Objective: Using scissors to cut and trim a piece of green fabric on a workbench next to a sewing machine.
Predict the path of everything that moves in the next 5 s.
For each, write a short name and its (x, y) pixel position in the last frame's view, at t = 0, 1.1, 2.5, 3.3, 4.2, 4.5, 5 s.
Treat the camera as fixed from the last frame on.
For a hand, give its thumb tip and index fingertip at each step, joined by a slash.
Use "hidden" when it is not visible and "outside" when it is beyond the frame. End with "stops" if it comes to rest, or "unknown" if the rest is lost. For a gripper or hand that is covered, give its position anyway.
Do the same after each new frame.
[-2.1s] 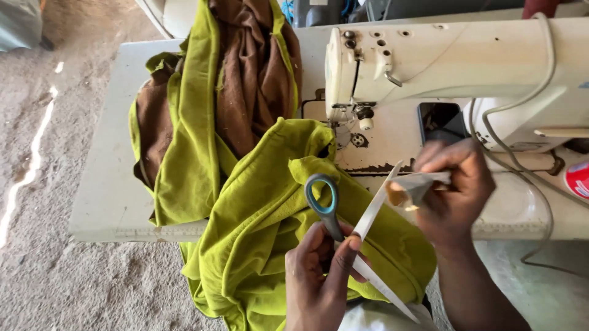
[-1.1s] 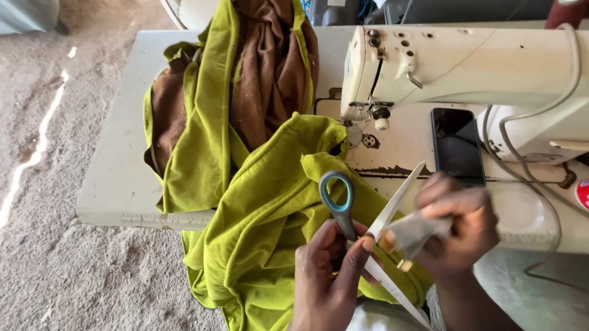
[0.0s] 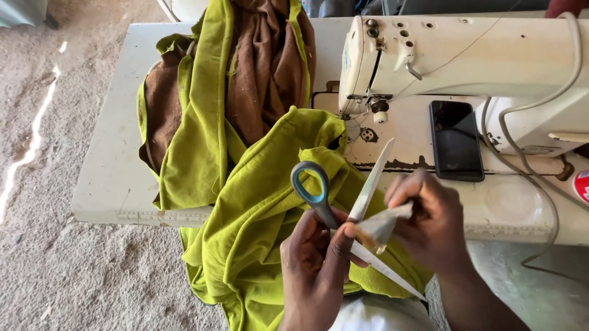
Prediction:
scissors with grey and blue handles: (342, 232) (327, 227) (315, 222) (310, 221) (301, 220) stops
folded grey and brown sandpaper piece: (380, 227) (387, 241) (377, 247) (383, 219) (385, 220) (388, 220) (379, 241)
left hand: (349, 225)/(352, 229) (336, 221)/(335, 227) (319, 216)/(318, 217) (316, 217)/(315, 216) (310, 214)/(309, 213) (309, 214)/(308, 212) (300, 214)/(300, 215)
right hand: (377, 224)/(399, 212) (376, 245)/(392, 228) (369, 252)/(385, 234) (371, 225)/(389, 213) (381, 229)/(398, 217) (385, 226)/(400, 215) (374, 246)/(387, 224)

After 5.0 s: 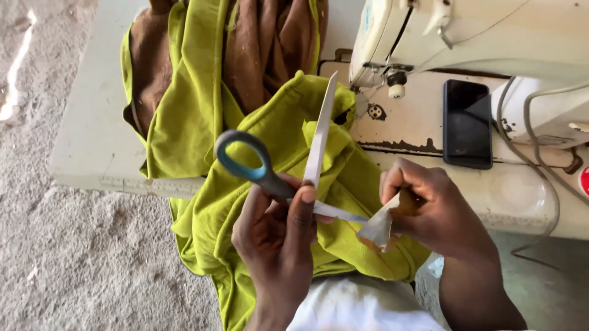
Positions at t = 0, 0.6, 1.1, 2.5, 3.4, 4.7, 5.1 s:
scissors with grey and blue handles: (301, 197) (292, 193) (349, 212) (392, 210) (379, 234) (373, 230) (370, 227)
folded grey and brown sandpaper piece: (384, 222) (389, 223) (451, 177) (428, 154) (479, 235) (431, 217) (409, 225)
left hand: (304, 189)/(304, 191) (297, 186)/(296, 190) (356, 224)/(364, 223) (389, 229)/(387, 199) (397, 232)/(390, 236) (381, 225)/(382, 237) (383, 225)/(383, 236)
right hand: (379, 228)/(394, 206) (384, 232)/(398, 211) (437, 168)/(433, 173) (421, 153)/(448, 156) (481, 196)/(460, 207) (415, 216)/(447, 206) (410, 217)/(435, 207)

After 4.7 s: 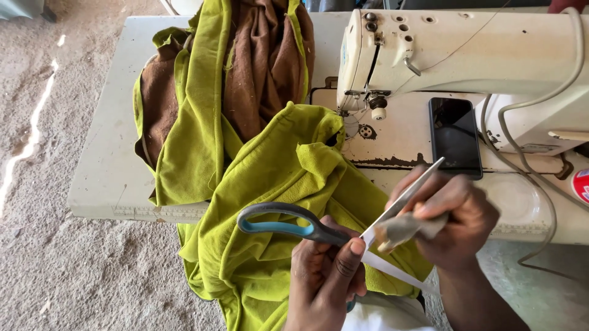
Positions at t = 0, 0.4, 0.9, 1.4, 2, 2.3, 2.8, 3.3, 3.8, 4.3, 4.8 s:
folded grey and brown sandpaper piece: (405, 229) (388, 237) (428, 188) (384, 236) (406, 212) (444, 182) (393, 220) (443, 183) (393, 223) (442, 182) (448, 186)
right hand: (390, 228)/(419, 217) (387, 230)/(410, 219) (416, 195)/(444, 191) (379, 231)/(404, 220) (404, 205)/(428, 196) (424, 186)/(455, 179) (390, 217)/(413, 202) (425, 186)/(446, 177) (389, 214)/(414, 203) (422, 188)/(447, 177) (428, 187)/(457, 176)

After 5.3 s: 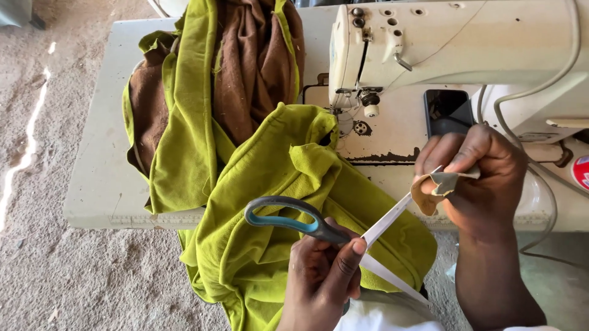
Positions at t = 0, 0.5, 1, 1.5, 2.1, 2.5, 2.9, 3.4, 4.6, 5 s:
scissors with grey and blue handles: (353, 242) (347, 242) (341, 246) (343, 245) (340, 247) (337, 246) (343, 248) (340, 247) (335, 247) (332, 243)
folded grey and brown sandpaper piece: (440, 185) (438, 173) (438, 176) (430, 186) (431, 179) (430, 176) (431, 189) (429, 182) (404, 200) (389, 205)
left hand: (364, 240)/(363, 255) (356, 237)/(354, 253) (350, 243)/(347, 257) (352, 245)/(349, 255) (350, 244)/(347, 254) (348, 245)/(345, 256) (353, 246)/(351, 259) (351, 245)/(349, 257) (343, 244)/(343, 252) (342, 242)/(342, 250)
right hand: (430, 178)/(457, 170) (422, 171)/(455, 162) (420, 175)/(449, 163) (416, 183)/(445, 171) (417, 181)/(449, 166) (418, 177)/(445, 164) (423, 184)/(446, 170) (417, 180)/(445, 166) (393, 204)/(415, 188) (377, 208)/(402, 195)

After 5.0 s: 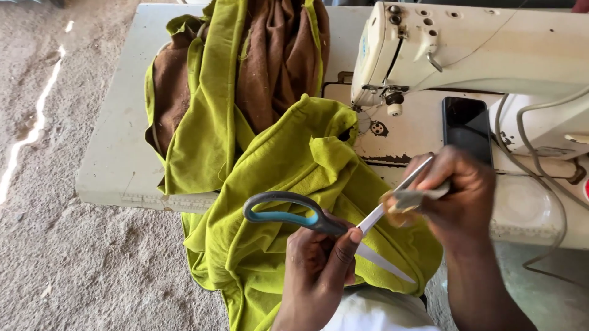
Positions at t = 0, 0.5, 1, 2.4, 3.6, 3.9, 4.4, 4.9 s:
folded grey and brown sandpaper piece: (409, 201) (384, 220) (418, 184) (409, 206) (425, 194) (404, 216) (440, 188) (397, 225)
right hand: (397, 203)/(422, 193) (381, 217)/(404, 207) (409, 190)/(437, 186) (400, 200)/(433, 198) (423, 193)/(441, 196) (397, 205)/(420, 210) (427, 183)/(453, 190) (395, 217)/(419, 215)

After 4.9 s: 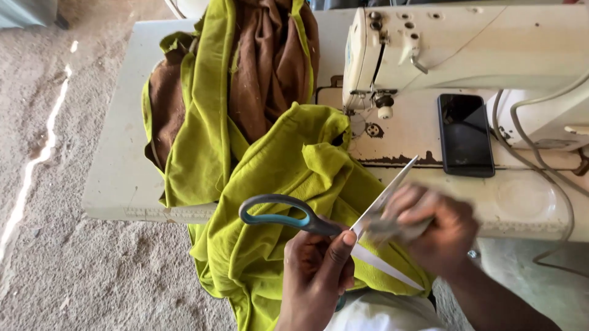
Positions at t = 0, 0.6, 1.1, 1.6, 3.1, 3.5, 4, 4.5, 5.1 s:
scissors with grey and blue handles: (345, 234) (350, 237) (346, 234) (340, 230) (355, 240) (350, 239) (348, 241) (332, 241) (336, 245)
folded grey and brown sandpaper piece: (388, 228) (392, 224) (388, 221) (373, 228) (422, 176) (427, 172) (420, 171) (419, 172) (423, 177)
left hand: (353, 232)/(351, 245) (359, 235)/(358, 247) (354, 232)/(352, 242) (349, 229)/(352, 243) (362, 240)/(360, 249) (357, 238)/(354, 247) (356, 241)/(353, 250) (342, 239)/(340, 252) (347, 242)/(347, 255)
right hand: (386, 220)/(410, 217) (383, 222)/(416, 217) (381, 226)/(408, 216) (361, 237)/(394, 223) (418, 175)/(451, 173) (423, 169)/(453, 170) (416, 168)/(447, 168) (412, 174)/(443, 170) (422, 184)/(446, 176)

